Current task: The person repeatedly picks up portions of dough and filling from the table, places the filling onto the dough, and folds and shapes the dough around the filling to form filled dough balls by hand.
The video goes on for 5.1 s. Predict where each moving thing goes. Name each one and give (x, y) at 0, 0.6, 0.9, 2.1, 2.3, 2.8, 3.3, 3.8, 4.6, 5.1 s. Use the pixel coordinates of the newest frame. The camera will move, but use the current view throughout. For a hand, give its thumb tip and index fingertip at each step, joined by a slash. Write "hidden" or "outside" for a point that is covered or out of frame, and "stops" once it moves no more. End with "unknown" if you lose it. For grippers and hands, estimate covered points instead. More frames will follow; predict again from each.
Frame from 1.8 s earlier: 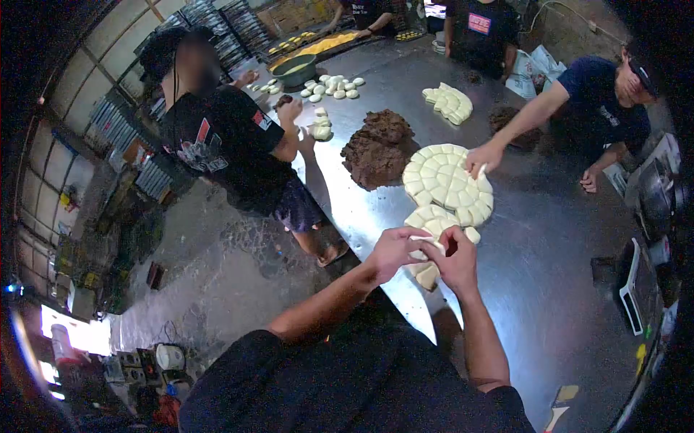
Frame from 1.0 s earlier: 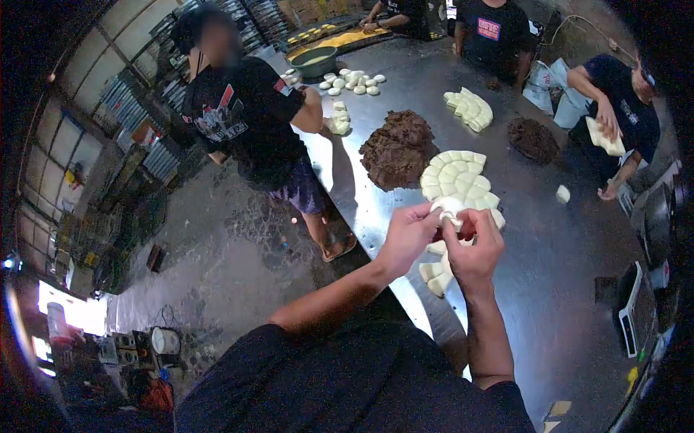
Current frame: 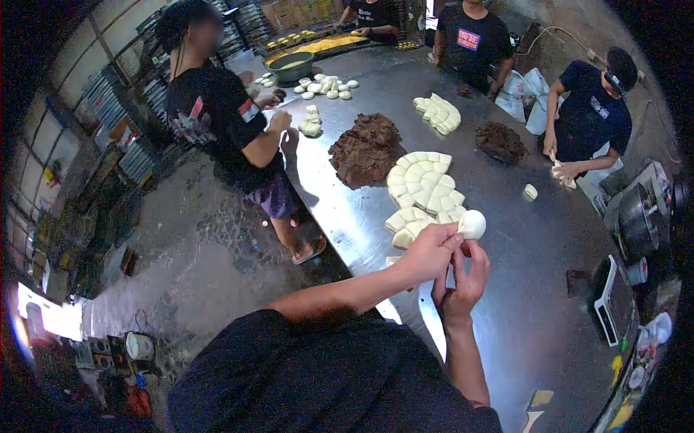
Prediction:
white dough piece: (471, 225) (451, 291) (445, 306) (444, 302) (429, 188) hidden hidden hidden hidden hidden
white dough piece: (396, 265) (396, 265) (396, 265) (364, 240) (365, 241) (392, 248) (437, 256) (323, 271) (372, 205) (451, 226)
brown filling portion: hidden hidden hidden hidden hidden hidden hidden (356, 172) (374, 203) hidden
left hand: (463, 235)/(472, 242) (429, 317)/(433, 312) (447, 307)/(437, 308) (366, 245)/(365, 236) (367, 247)/(363, 239) (395, 250)/(392, 241) (441, 216)/(427, 242) (318, 267)/(318, 260) (368, 198)/(371, 199) (445, 219)/(452, 209)
right hand: (447, 264)/(456, 244) (471, 322)/(471, 316) (499, 305)/(501, 295) (444, 298)/(446, 284) (422, 200)/(423, 185) (421, 225)/(423, 219) (451, 251)/(445, 252) (350, 184)/(353, 174) (394, 223)/(388, 204) (453, 249)/(467, 240)

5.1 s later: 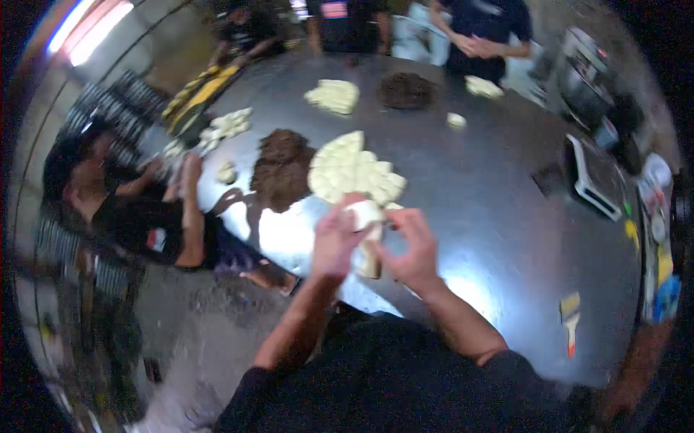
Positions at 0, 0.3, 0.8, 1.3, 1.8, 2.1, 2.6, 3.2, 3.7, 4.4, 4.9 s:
white dough piece: (364, 215) (377, 202) (397, 211) (400, 256) (405, 269) (408, 277) (265, 164) hidden hidden hidden hidden
white dough piece: (370, 268) (370, 268) (370, 268) (370, 268) (370, 268) (374, 261) (328, 266) (405, 216) (289, 288) (265, 261) (335, 233)
brown filling portion: hidden hidden hidden hidden hidden hidden hidden hidden hidden (268, 206) (341, 229)
left hand: (355, 211)/(360, 195) (376, 205)/(383, 193) (380, 207)/(392, 220) (391, 266)/(395, 259) (389, 274)/(381, 282) (380, 269)/(367, 263) (330, 274)/(326, 262) (366, 205)/(379, 225) (281, 285)/(283, 283) (255, 257)/(259, 255) (320, 231)/(327, 220)
right hand: (377, 239)/(387, 221) (384, 234)/(390, 230) (396, 223)/(403, 221) (445, 273)/(441, 266) (407, 242)/(416, 222) (410, 265)/(408, 255) (312, 186)/(310, 176) (393, 209)/(395, 212) (287, 237)/(282, 226) (273, 213)/(269, 207) (335, 235)/(340, 218)

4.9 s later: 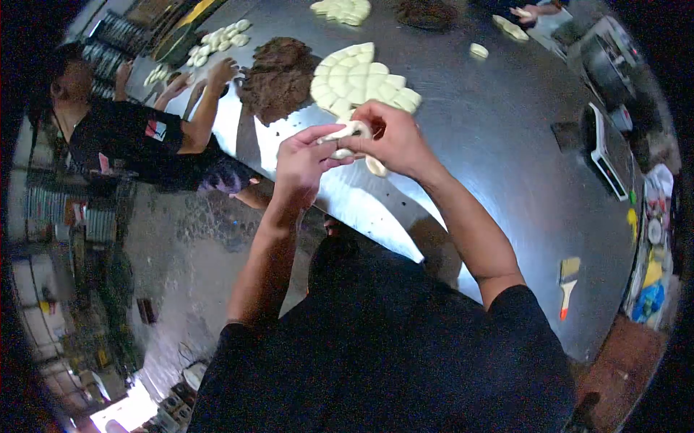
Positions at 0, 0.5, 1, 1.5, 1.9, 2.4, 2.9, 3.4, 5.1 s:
white dough piece: (347, 140) (388, 121) (385, 114) (411, 179) (415, 220) (397, 208) (325, 139) hidden hidden
white dough piece: hidden hidden hidden hidden hidden hidden (320, 142) (299, 225) (259, 176)
left hand: (332, 135)/(340, 124) (372, 115)/(376, 97) (373, 109)/(394, 114) (399, 181)/(400, 175) (412, 215)/(404, 216) (324, 145)/(321, 146) (319, 147)/(316, 133) (306, 215)/(308, 209) (261, 177)/(254, 168)
right hand: (350, 141)/(356, 121) (383, 147)/(391, 137) (394, 159)/(405, 155) (443, 226)/(443, 217) (511, 188)/(510, 151) (392, 199)/(398, 188) (333, 137)/(340, 119) (306, 147)/(310, 149) (285, 108)/(284, 107)

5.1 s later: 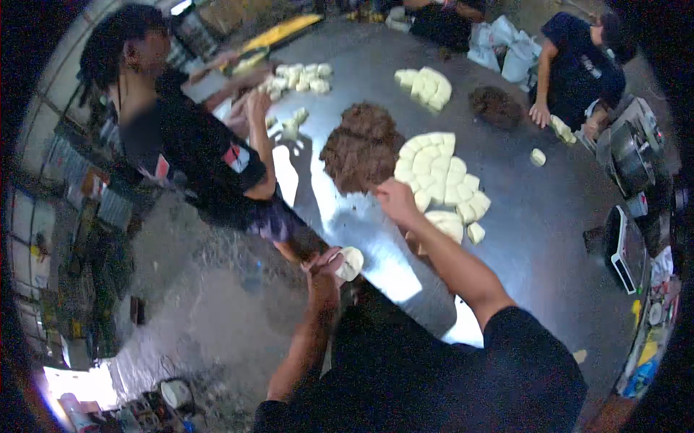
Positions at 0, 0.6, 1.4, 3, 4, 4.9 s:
white dough piece: (347, 263) (479, 259) (527, 262) (467, 335) hidden hidden
white dough piece: hidden hidden hidden (417, 238) (369, 249) (448, 256)
brown filling portion: (374, 189) (475, 264) hidden hidden hidden hidden
left hand: (348, 265)/(343, 254) (476, 256)/(484, 245) (512, 266)/(519, 264) (424, 241)/(412, 230) (367, 260)/(366, 251) (425, 257)/(428, 257)
right hand: (381, 196)/(379, 194) (478, 272)/(486, 260) (516, 285)/(527, 289) (466, 338)/(471, 323) (435, 273)/(433, 270) (463, 301)/(462, 291)

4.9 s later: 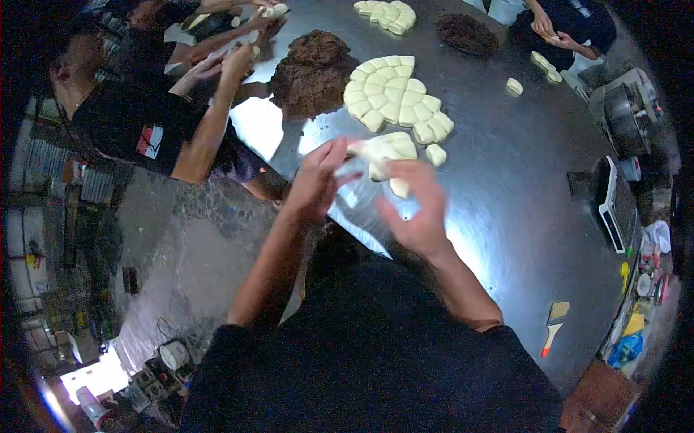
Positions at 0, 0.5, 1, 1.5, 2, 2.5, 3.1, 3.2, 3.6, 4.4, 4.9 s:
white dough piece: (372, 153) (279, 201) (305, 131) (433, 164) (506, 209) (526, 203) (456, 262) (450, 256) hidden hidden (459, 259)
white dough piece: hidden hidden hidden hidden hidden hidden (381, 169) (381, 169) (378, 191) (365, 204) (352, 216)
brown filling portion: hidden (323, 91) (316, 126) hidden hidden hidden hidden hidden hidden hidden hidden
left hand: (349, 157)/(356, 159) (280, 210)/(277, 201) (295, 146)/(311, 142) (403, 160)/(412, 136) (451, 165)/(452, 141) (468, 181)/(469, 168) (374, 173)/(365, 172) (374, 168)/(361, 167) (378, 198)/(380, 181) (362, 213)/(364, 200) (354, 216)/(356, 205)
right hand: (388, 200)/(388, 191) (316, 104)/(317, 96) (320, 163)/(321, 132) (415, 191)/(431, 178) (466, 205)/(482, 196) (474, 211)/(484, 201) (448, 254)/(458, 243) (441, 247)/(449, 235) (444, 235)/(447, 231) (451, 239)/(451, 240) (482, 206)/(503, 183)

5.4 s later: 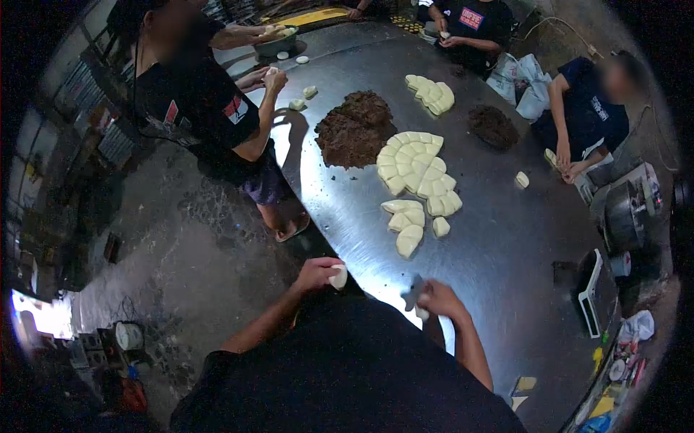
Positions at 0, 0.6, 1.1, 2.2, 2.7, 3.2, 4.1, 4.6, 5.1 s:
white dough piece: (338, 276) (479, 265) (347, 246) (375, 204) (417, 221) (440, 219) (489, 266) (431, 304) (423, 299)
brown filling portion: hidden hidden hidden (378, 203) (402, 213) (432, 225) hidden hidden hidden
left hand: (338, 276)/(341, 266) (452, 256)/(456, 252) (342, 233)/(342, 231) (367, 196)/(374, 195) (412, 221)/(419, 213) (426, 208)/(433, 202) (476, 264)/(478, 271) (430, 302)/(423, 301) (408, 249)/(394, 242)
right hand: (418, 298)/(425, 287) (488, 239)/(483, 246) (363, 257)/(363, 251) (396, 232)/(387, 208) (418, 252)/(426, 246) (437, 238)/(451, 229) (465, 296)/(470, 289) (497, 300)/(503, 291) (429, 281)/(434, 272)

